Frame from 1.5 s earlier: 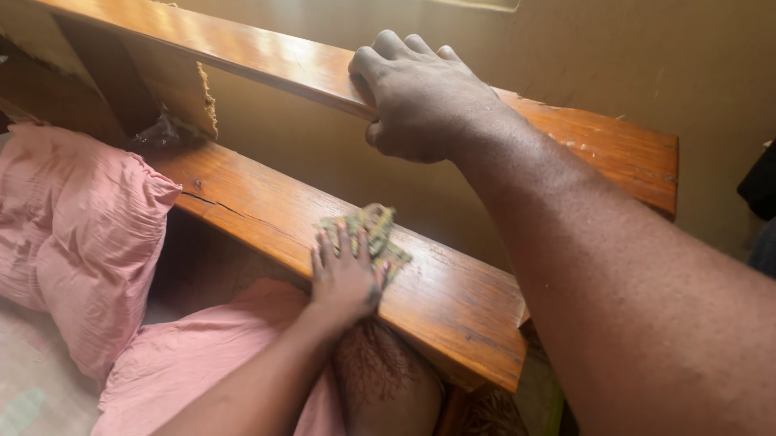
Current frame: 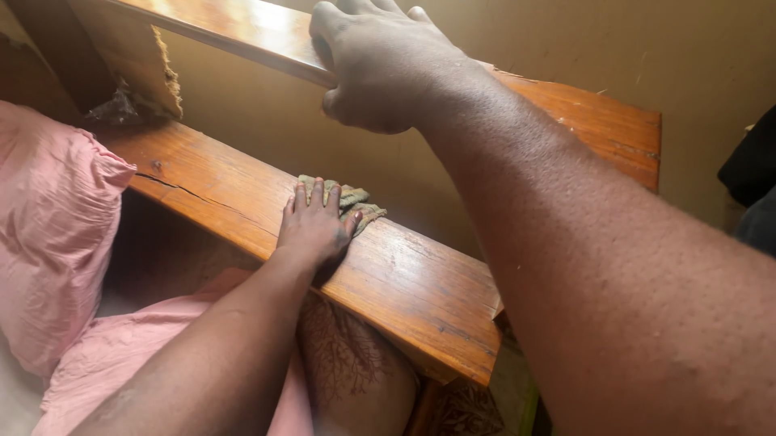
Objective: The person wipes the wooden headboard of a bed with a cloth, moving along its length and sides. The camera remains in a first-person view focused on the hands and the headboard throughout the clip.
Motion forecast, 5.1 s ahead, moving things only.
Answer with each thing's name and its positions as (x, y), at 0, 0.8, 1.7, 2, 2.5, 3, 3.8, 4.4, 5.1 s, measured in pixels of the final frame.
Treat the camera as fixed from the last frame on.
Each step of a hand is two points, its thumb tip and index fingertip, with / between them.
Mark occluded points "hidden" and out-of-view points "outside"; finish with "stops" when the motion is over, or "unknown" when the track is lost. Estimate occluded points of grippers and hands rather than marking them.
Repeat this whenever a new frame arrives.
green-yellow cleaning cloth: (342, 203) (310, 198) (286, 184) (276, 176) (276, 186) (261, 169) (262, 182) (231, 158) (236, 172)
left hand: (358, 213)/(334, 187) (325, 207)/(299, 183) (298, 198)/(275, 173) (282, 194)/(263, 165) (284, 206)/(262, 177) (270, 179)/(252, 158) (270, 197)/(247, 174) (243, 164)/(222, 149) (245, 185)/(223, 165)
right hand: (343, 103)/(334, 56) (328, 121)/(327, 58) (321, 119)/(334, 70) (328, 117)/(335, 60) (231, 64)/(227, 16) (236, 74)/(229, 43) (238, 76)/(235, 47) (232, 85)/(227, 37) (230, 75)/(236, 40)

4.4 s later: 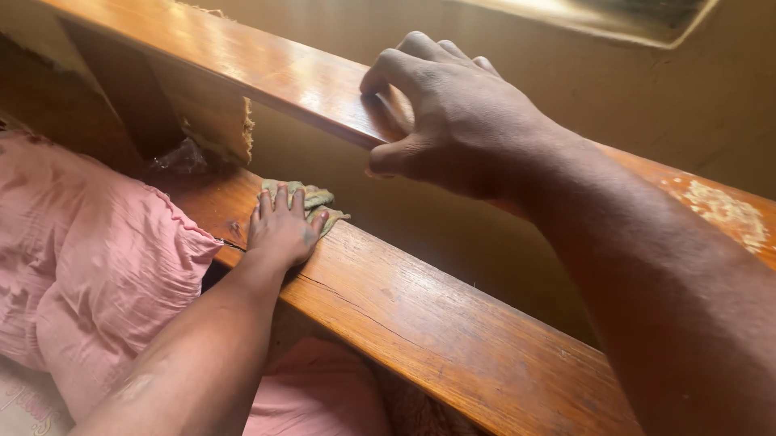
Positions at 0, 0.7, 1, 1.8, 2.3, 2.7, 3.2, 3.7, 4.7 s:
green-yellow cleaning cloth: (306, 203) (314, 223) (306, 215) (287, 203) (336, 232) (421, 257) (439, 276) (354, 237) (317, 233)
left hand: (321, 212)/(295, 191) (326, 240)/(299, 213) (325, 231)/(295, 207) (302, 215)/(274, 195) (356, 246)/(325, 219) (448, 278)/(416, 241) (450, 303)/(436, 253) (377, 250)/(350, 218) (346, 248)/(307, 224)
right hand: (382, 172)/(377, 112) (386, 164)/(394, 120) (389, 166)/(389, 114) (378, 173)/(375, 120) stops

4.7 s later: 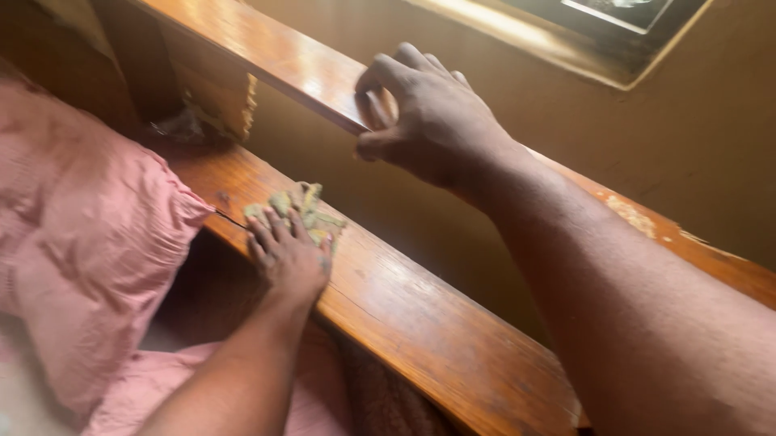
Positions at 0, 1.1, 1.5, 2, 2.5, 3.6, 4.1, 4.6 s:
green-yellow cleaning cloth: (301, 214) (323, 220) (299, 205) (281, 193) (278, 188) (246, 165) (250, 182) (203, 170)
left hand: (327, 232)/(292, 205) (330, 241)/(310, 203) (322, 222)/(287, 194) (301, 211)/(273, 184) (292, 206)/(272, 177) (271, 177)/(236, 159) (273, 204)/(241, 173) (230, 185)/(194, 168)
right hand: (365, 152)/(370, 108) (364, 154)/(369, 110) (364, 155)/(368, 112) (366, 156)/(370, 112) (362, 160)/(369, 111) (301, 83)/(286, 63) (301, 74)/(274, 50) (291, 72)/(272, 52)

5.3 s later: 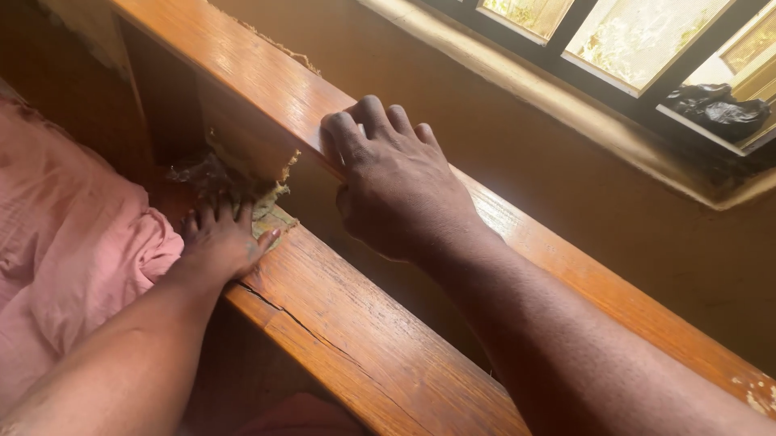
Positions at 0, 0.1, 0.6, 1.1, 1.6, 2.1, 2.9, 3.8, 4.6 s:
green-yellow cleaning cloth: (261, 214) (261, 210) (288, 226) (318, 248) (296, 227) (311, 240) (370, 286) (415, 368) outside
left hand: (275, 228)/(243, 197) (273, 222)/(241, 193) (309, 247)/(280, 211) (338, 276)/(316, 234) (318, 249)/(293, 214) (335, 261)/(307, 223) (384, 313)/(358, 264) (449, 401)/(412, 343) outside
right hand: (363, 174)/(333, 136) (364, 171)/(333, 136) (360, 167)/(339, 135) (364, 178)/(335, 143) (364, 173)/(339, 138) (351, 169)/(329, 128) (331, 139)/(343, 145) (646, 422)/(640, 378) (612, 400)/(618, 363)

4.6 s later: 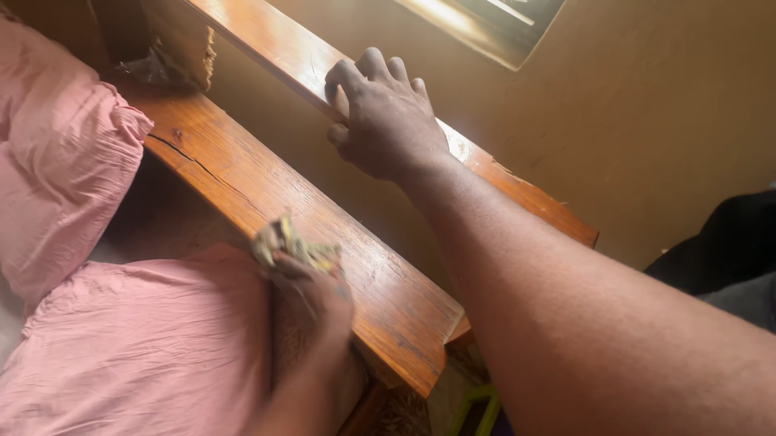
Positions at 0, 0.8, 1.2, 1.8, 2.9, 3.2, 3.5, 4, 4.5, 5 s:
green-yellow cleaning cloth: (295, 252) (313, 288) (285, 254) (302, 275) (282, 250) (259, 227) (234, 202) (211, 191) (261, 223) (211, 188)
left hand: (335, 263)/(274, 250) (336, 281)/(298, 301) (313, 245)/(272, 267) (328, 268)/(281, 292) (301, 243)/(255, 268) (277, 222)/(236, 246) (249, 194)/(217, 217) (229, 184)/(186, 210) (277, 216)/(243, 238) (223, 179)/(187, 205)
right hand: (344, 130)/(341, 102) (348, 133)/(340, 102) (350, 129)/(342, 98) (345, 125)/(350, 85) (350, 129)/(356, 106) (350, 129)/(352, 107) (344, 130)/(325, 84) (347, 132)/(312, 91) (366, 135)/(321, 93) (342, 130)/(311, 96)

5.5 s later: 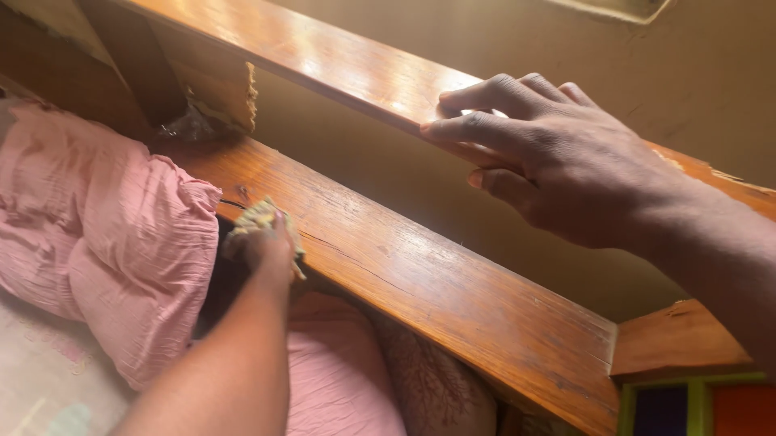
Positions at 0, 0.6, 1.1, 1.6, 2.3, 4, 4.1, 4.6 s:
green-yellow cleaning cloth: (259, 224) (368, 277) (364, 268) (440, 317) (384, 289) (497, 350) (503, 367) (490, 329)
left hand: (273, 214)/(231, 252) (386, 270)/(346, 299) (376, 265)/(339, 291) (458, 308)/(415, 342) (404, 281)/(372, 308) (536, 336)/(489, 351) (540, 340)/(492, 353) (519, 331)/(472, 344)
right hand: (476, 169)/(432, 135) (490, 162)/(460, 129) (601, 242)/(558, 159) (584, 263)/(559, 161) (569, 261)/(559, 167) (560, 232)/(573, 162) (561, 233)/(568, 166) (577, 238)/(585, 167)

